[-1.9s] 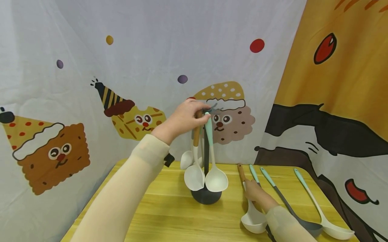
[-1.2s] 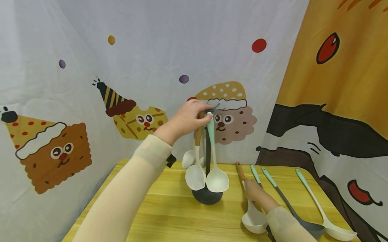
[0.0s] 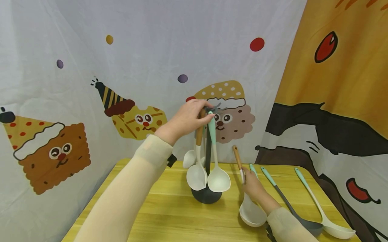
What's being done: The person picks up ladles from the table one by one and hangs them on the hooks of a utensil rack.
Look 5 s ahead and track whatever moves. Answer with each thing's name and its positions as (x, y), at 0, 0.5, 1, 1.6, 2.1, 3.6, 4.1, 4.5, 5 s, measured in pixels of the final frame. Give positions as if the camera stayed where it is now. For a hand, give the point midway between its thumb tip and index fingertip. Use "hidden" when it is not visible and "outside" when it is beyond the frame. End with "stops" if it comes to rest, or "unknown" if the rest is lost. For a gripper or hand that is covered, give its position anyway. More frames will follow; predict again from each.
white ladle with wooden handle: (246, 193) (243, 177) (242, 170) (241, 165) (240, 160) (237, 153) (236, 150) (234, 150) (233, 149)
right hand: (245, 177) (244, 168) (242, 165) (241, 161) (241, 158) (239, 151) (237, 150) (235, 149) (234, 149)

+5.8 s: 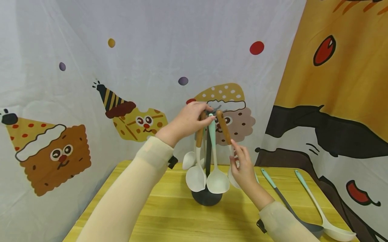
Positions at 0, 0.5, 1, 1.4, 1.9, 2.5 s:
right hand: (233, 150) (230, 150) (230, 151) (229, 151) (232, 153) (243, 156)

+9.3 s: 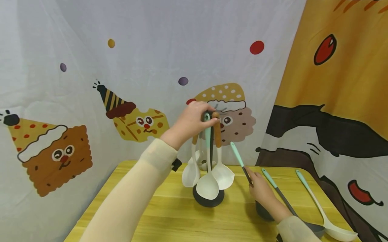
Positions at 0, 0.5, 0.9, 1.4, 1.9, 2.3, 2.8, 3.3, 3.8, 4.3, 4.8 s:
gray ladle with mint handle: (250, 182) (248, 175) (247, 172) (247, 165) (244, 160) (241, 157) (240, 154) (238, 152) stops
right hand: (250, 176) (248, 170) (248, 168) (247, 162) (245, 158) (243, 156) (241, 154) (240, 151) stops

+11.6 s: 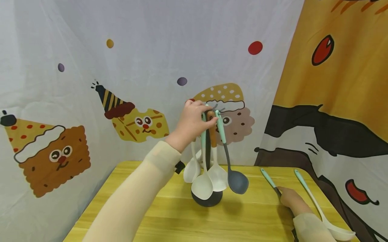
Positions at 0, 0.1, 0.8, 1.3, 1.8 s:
gray ladle with mint handle: hidden hidden hidden (274, 191) (266, 184)

